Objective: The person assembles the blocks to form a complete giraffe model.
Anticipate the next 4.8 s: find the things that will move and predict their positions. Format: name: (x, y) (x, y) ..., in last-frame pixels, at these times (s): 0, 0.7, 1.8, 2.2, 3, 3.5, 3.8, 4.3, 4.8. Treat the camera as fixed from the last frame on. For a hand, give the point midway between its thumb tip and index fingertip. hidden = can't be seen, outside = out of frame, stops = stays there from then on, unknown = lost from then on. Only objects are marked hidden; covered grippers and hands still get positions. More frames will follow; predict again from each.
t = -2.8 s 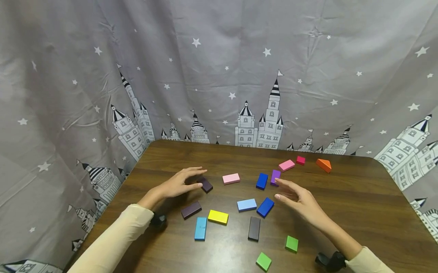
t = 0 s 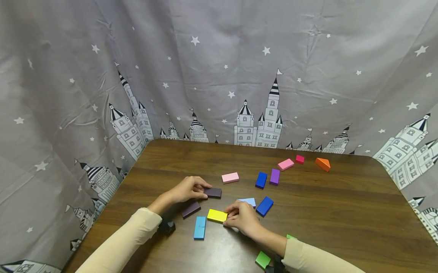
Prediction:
dark purple rectangular block: (213, 193) (217, 197) (220, 203) (220, 206) (221, 212) stops
left hand: (201, 191) (206, 195) (208, 201) (208, 204) (209, 211) stops

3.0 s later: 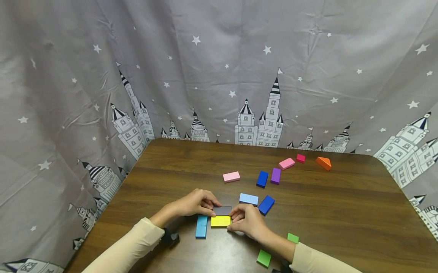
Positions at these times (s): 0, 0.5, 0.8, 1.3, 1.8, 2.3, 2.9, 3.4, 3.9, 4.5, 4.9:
pale blue rectangular block: (248, 199) (248, 199) (248, 199) (248, 199) (248, 199) (248, 199) (248, 199) (249, 199) (247, 201) (244, 205) (243, 208)
right hand: (220, 222) (220, 223) (220, 223) (221, 223) (221, 223) (223, 218) (243, 195) (244, 197) (243, 202) (240, 206) (239, 208)

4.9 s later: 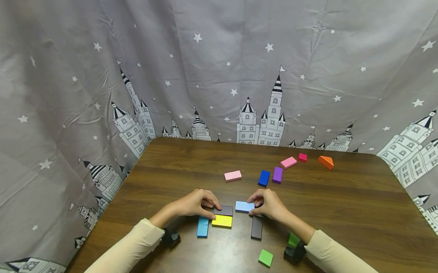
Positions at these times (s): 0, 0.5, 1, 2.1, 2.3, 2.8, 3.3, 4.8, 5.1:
right hand: (240, 207) (239, 210) (238, 212) (238, 210) (241, 207) (248, 218) (248, 231) (243, 234) (242, 233)

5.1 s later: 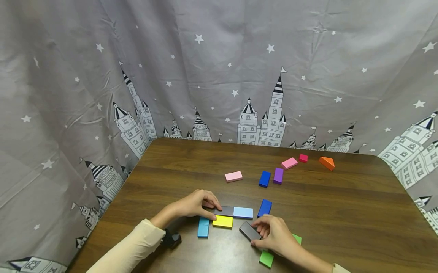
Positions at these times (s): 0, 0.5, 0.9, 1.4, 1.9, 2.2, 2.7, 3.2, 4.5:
dark gray-brown rectangular block: (250, 232) (248, 230) (247, 227) (246, 225) (244, 223) stops
right hand: (242, 234) (241, 230) (242, 228) (243, 225) (242, 223) (242, 222) (241, 222) (241, 219) (245, 215)

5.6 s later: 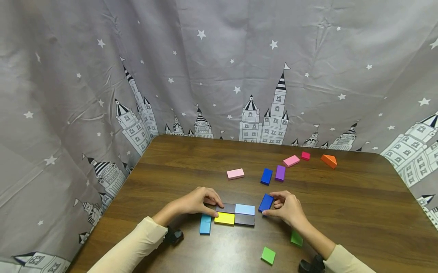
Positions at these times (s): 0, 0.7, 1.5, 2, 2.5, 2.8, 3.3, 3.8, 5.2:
dark blue rectangular block: (266, 203) (266, 204) (261, 218) (254, 232) (251, 239) stops
right hand: (258, 204) (260, 206) (254, 220) (246, 233) (243, 239) (242, 240) (242, 240) (242, 240) (244, 223)

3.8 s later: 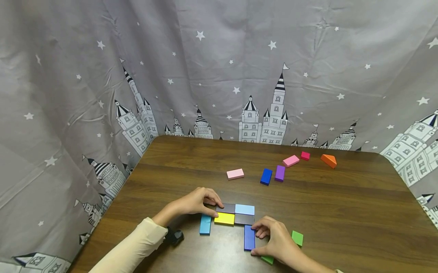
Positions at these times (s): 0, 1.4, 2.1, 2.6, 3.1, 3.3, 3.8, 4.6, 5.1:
turquoise rectangular block: (205, 224) (205, 224) (205, 224) (205, 224) (206, 223) (206, 223) (205, 227) (207, 235) (211, 238)
left hand: (213, 211) (212, 211) (204, 211) (199, 216) (199, 219) (199, 222) (198, 225) (198, 234) (203, 238)
right hand: (242, 240) (244, 223) stops

